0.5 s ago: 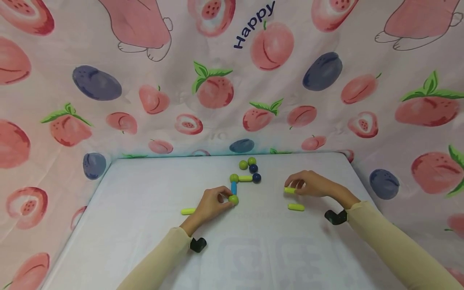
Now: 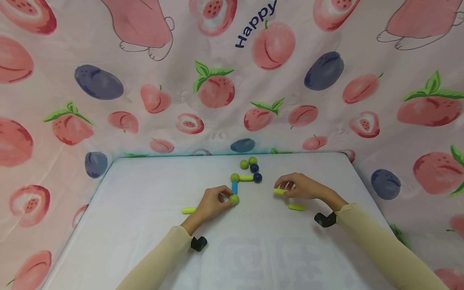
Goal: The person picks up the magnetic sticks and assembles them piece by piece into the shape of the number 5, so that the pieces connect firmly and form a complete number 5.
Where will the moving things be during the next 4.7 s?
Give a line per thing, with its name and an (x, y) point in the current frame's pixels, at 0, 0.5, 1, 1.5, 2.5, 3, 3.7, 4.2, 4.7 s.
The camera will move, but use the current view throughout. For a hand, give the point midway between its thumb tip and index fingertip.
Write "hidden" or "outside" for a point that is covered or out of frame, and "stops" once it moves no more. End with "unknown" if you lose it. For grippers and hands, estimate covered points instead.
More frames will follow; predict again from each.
yellow magnetic stick: (280, 192) (265, 195) (253, 197) (247, 198) stops
right hand: (280, 192) (265, 196) (254, 198) (248, 198) (247, 198) (253, 188) (256, 170) (256, 167) (256, 166)

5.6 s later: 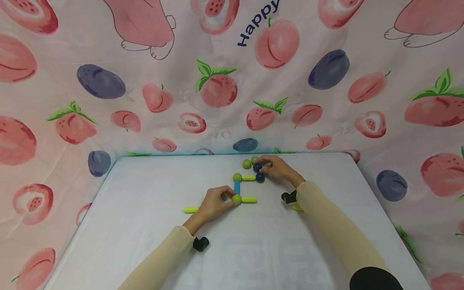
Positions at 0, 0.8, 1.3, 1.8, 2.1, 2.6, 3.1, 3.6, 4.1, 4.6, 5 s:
dark blue magnetic ball: (257, 168) (269, 167) (271, 177) (266, 191) (264, 194) stops
right hand: (259, 166) (270, 168) (271, 178) (266, 192) (265, 195) (264, 197) (263, 196) (262, 196) (262, 196) (264, 195) (272, 193)

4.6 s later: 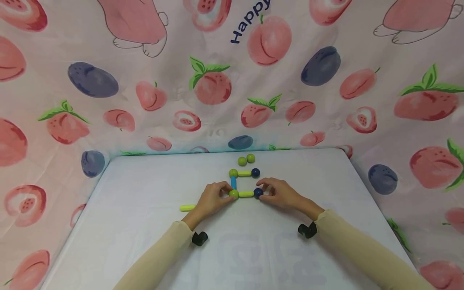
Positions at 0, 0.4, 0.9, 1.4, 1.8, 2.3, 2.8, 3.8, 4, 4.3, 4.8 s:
yellow magnetic stick: (294, 203) (294, 203) (294, 203) (294, 203) (294, 201) (294, 202) (290, 196) (277, 199) (275, 199) (269, 201) (263, 200)
right hand: (260, 192) (267, 189) (278, 195) (289, 200) (291, 202) (291, 202) (289, 197) (277, 200) (274, 200) (268, 203) (263, 202)

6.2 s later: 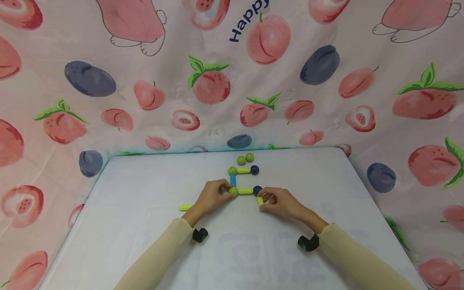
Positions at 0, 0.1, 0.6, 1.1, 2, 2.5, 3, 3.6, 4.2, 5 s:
green magnetic ball: (249, 157) (249, 157) (249, 157) (249, 157) (249, 157) (249, 159) (251, 158) (256, 158) (266, 163) (269, 192)
right hand: (260, 203) (260, 203) (263, 203) (266, 186) (253, 160) (250, 158) (252, 158) (256, 158) (267, 164) (271, 194)

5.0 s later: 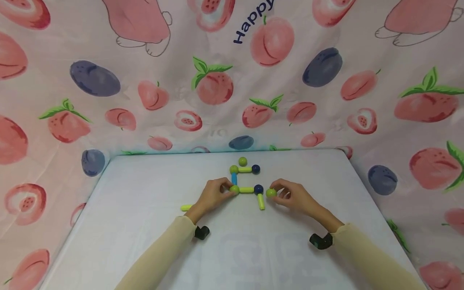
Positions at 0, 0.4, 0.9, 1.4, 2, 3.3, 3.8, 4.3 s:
green magnetic ball: (271, 193) (268, 211) (268, 213) stops
left hand: (236, 190) (236, 190) (236, 190) (237, 189) (248, 187) (265, 204) (264, 202) (263, 199)
right hand: (272, 195) (269, 211) (268, 212) (269, 213) stops

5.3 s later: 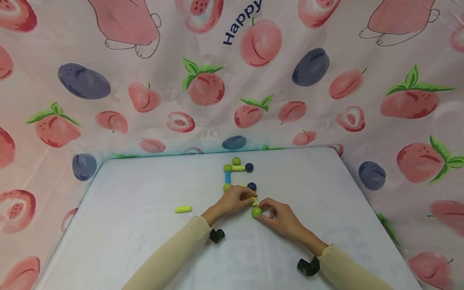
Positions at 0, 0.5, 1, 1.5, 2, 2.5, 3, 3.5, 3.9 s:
left hand: (256, 198) (257, 199) (252, 196) (227, 193) (206, 199) (191, 206) (187, 209) stops

